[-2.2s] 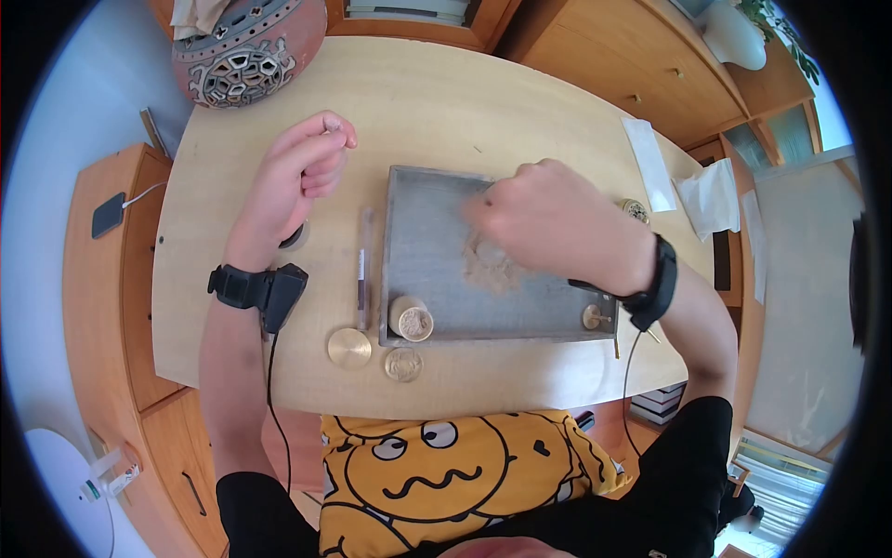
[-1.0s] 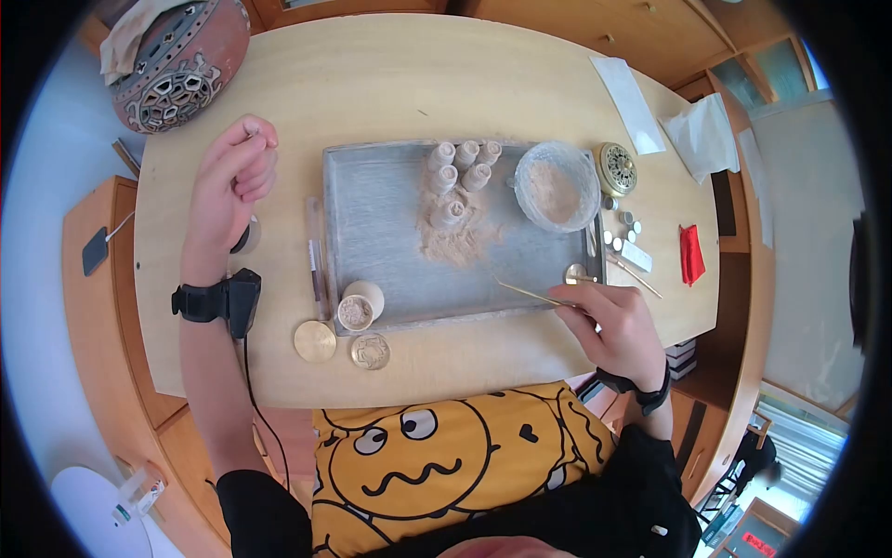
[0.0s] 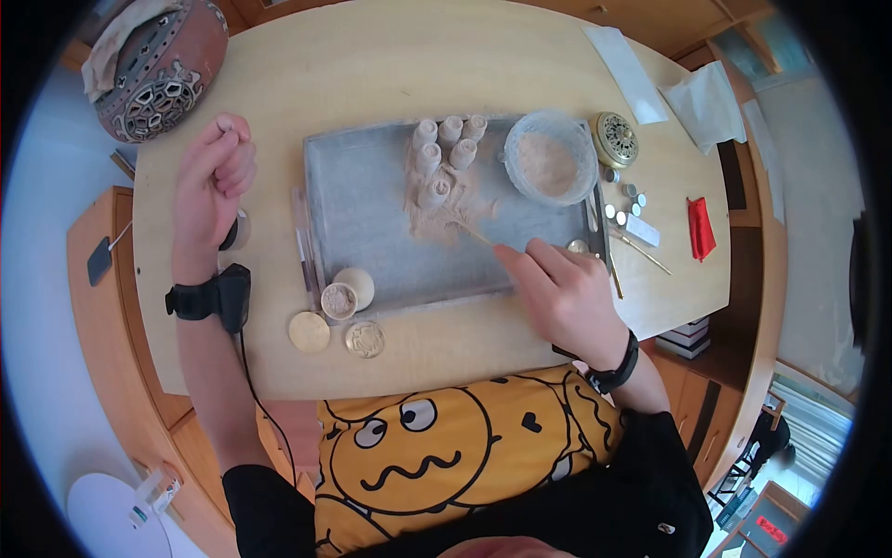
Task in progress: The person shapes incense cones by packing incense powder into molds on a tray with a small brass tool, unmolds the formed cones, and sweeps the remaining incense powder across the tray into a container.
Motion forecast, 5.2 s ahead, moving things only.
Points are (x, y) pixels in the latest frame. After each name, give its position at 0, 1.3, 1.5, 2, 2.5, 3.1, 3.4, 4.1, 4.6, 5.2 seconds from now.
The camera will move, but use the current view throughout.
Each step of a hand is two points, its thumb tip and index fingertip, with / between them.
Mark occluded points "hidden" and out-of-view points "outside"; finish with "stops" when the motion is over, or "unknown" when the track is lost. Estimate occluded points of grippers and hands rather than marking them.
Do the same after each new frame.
small brass spoon: (488, 243) (574, 225) (520, 258) (494, 232) (568, 215) (535, 248) (508, 228) (579, 197) (564, 216) (485, 244)
right hand: (531, 280)/(510, 252) (593, 258)/(589, 242) (567, 290)/(553, 273) (528, 266)/(512, 241) (584, 253)/(577, 227) (572, 276)/(558, 258) (545, 259)/(530, 238) (595, 241)/(590, 220) (586, 256)/(580, 235) (525, 276)/(505, 252)

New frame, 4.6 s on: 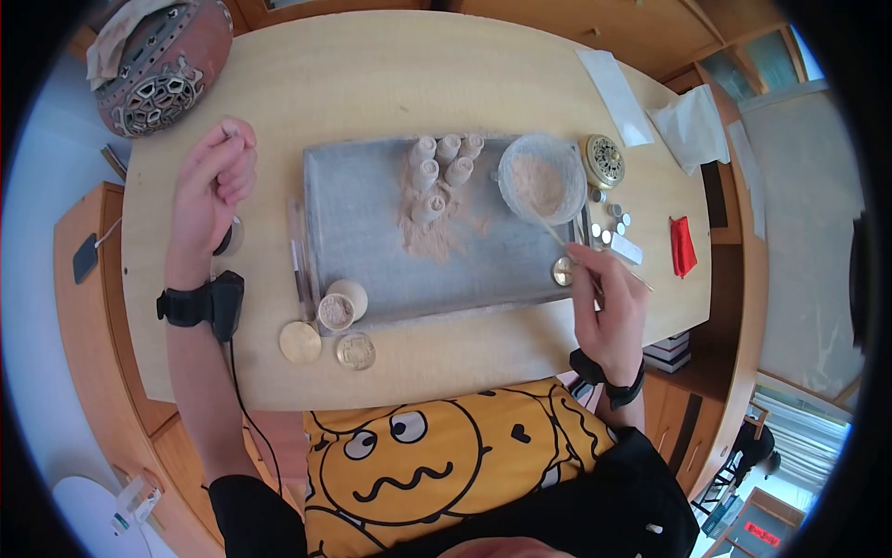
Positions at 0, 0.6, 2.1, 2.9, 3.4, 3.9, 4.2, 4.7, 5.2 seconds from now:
small brass spoon: (555, 234) (478, 260) (491, 239) (481, 240) (489, 227) (475, 227) (490, 220) (514, 213) (569, 235)
beige incense cone mold: (431, 208) (431, 208) (431, 208) (433, 210) (431, 214) (439, 219) (431, 217) (455, 211) (504, 229)
right hand: (574, 273)/(570, 252) (515, 292)/(498, 268) (534, 278)/(512, 249) (518, 272)/(501, 248) (517, 247)/(515, 234) (496, 233)/(505, 228) (505, 227)/(520, 220) (534, 223)/(552, 217) (589, 244)/(603, 239)

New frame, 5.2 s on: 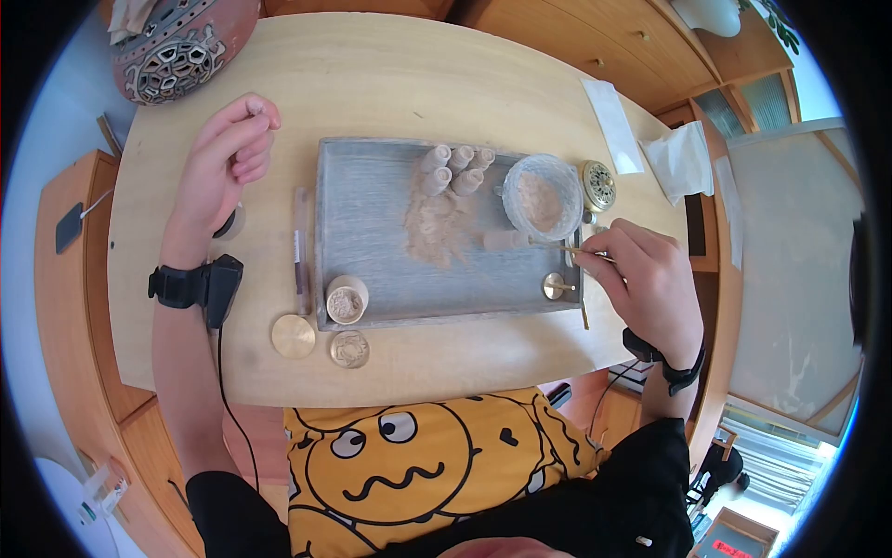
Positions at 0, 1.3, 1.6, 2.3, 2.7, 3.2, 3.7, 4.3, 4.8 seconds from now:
small brass spoon: (569, 250) (568, 239) (569, 244) (566, 247) (562, 255) (421, 159) (354, 138) (365, 146) (359, 153)
beige incense cone mold: (506, 240) (504, 232) (505, 232) (504, 235) (497, 242) (376, 168) (334, 157) (332, 159) (327, 162)
right hand: (586, 260)/(599, 255) (587, 256)/(602, 253) (585, 258)/(600, 255) (586, 262)/(601, 260) (580, 268)/(594, 266) (445, 168)/(459, 159) (374, 123)/(393, 113) (391, 159)/(408, 153) (382, 160)/(405, 158)

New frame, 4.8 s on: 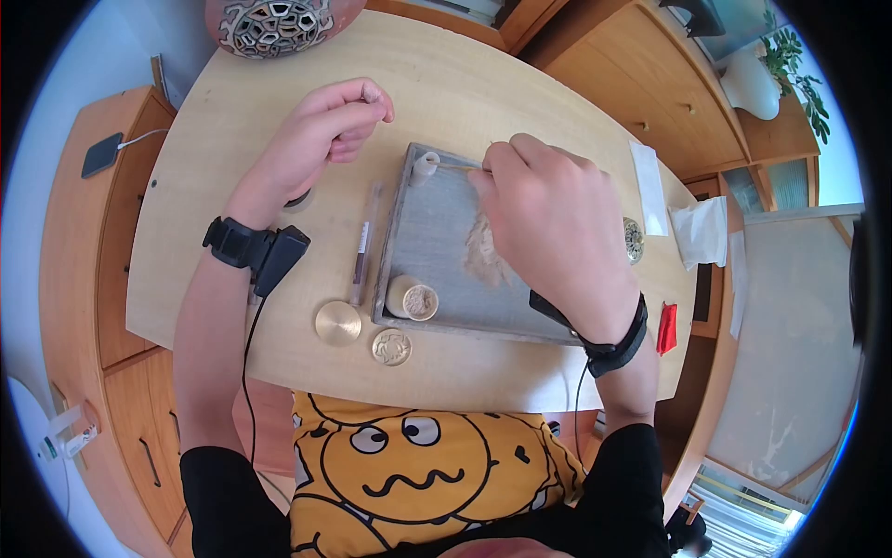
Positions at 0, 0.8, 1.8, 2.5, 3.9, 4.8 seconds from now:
small brass spoon: (468, 169) (484, 169) (485, 182) (532, 194) (567, 243) (583, 231)
beige incense cone mold: (505, 210) (505, 210) (505, 210) (505, 210) (505, 210) (511, 232)
left hand: (380, 106)/(381, 121) (405, 153)/(418, 142) (401, 138)/(409, 139) (399, 136)/(406, 137) stops
right hand: (487, 181)/(509, 186) (493, 182)/(520, 189) (501, 200)/(519, 207) (541, 206)/(554, 214) (578, 257)/(588, 267) (600, 243)/(609, 248)

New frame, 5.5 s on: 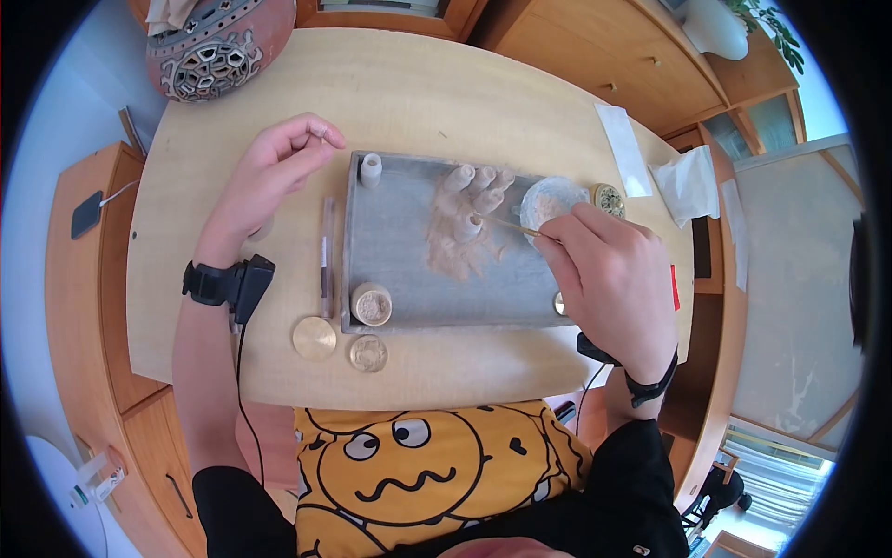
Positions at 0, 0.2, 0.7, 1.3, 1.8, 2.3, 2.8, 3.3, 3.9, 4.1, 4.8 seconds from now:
small brass spoon: (524, 229) (530, 240) (533, 269) (524, 218) (526, 213) (541, 212) (563, 201) (580, 210) (565, 202) (524, 170) (435, 165)
beige incense cone mold: (468, 227) (470, 231) (479, 246) (465, 233) (476, 243) (496, 257) (516, 240) (519, 243) (501, 230) (450, 211) (367, 193)
right hand: (549, 243)/(563, 250) (548, 254)/(563, 259) (547, 283)/(564, 289) (520, 224)/(531, 225) (515, 208)/(528, 209) (533, 194)/(547, 206) (568, 187)/(573, 192) (589, 203)/(589, 208) (573, 189)/(572, 194) (531, 158)/(523, 159) (457, 144)/(442, 150)

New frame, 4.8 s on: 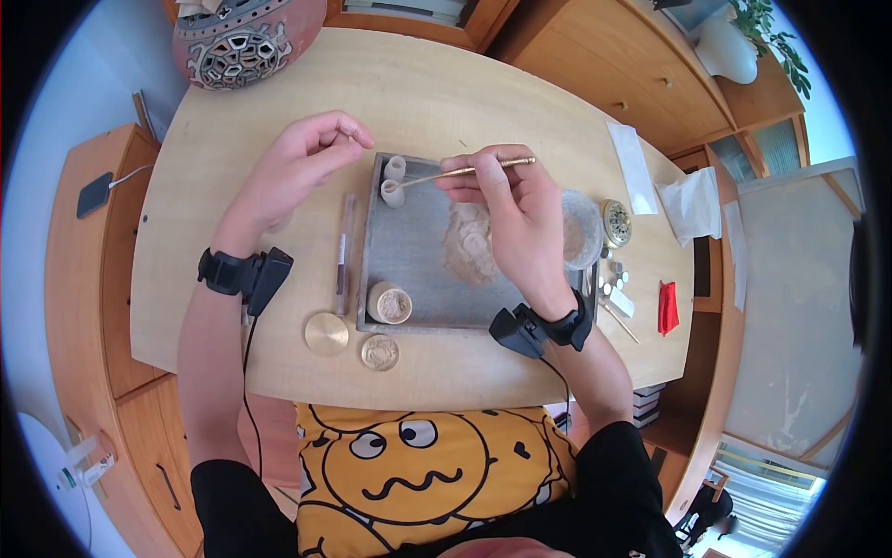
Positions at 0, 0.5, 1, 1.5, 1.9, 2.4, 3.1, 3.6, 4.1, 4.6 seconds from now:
small brass spoon: (463, 172) (473, 172) (477, 192) (457, 201) (576, 191) (583, 207) (570, 207) (558, 206) (566, 209) (581, 217)
beige incense cone mold: (507, 209) (507, 209) (507, 209) (507, 209) (507, 209) (507, 209) (510, 211) (519, 222) (527, 226) (533, 233)
right hand: (486, 154)/(469, 158) (515, 156)/(489, 162) (503, 184)/(487, 184) (472, 196)/(460, 198) (598, 184)/(579, 182) (621, 202)/(601, 202) (584, 198)/(579, 202) (552, 201)/(563, 202) (560, 202)/(574, 207) (577, 209)/(589, 211)

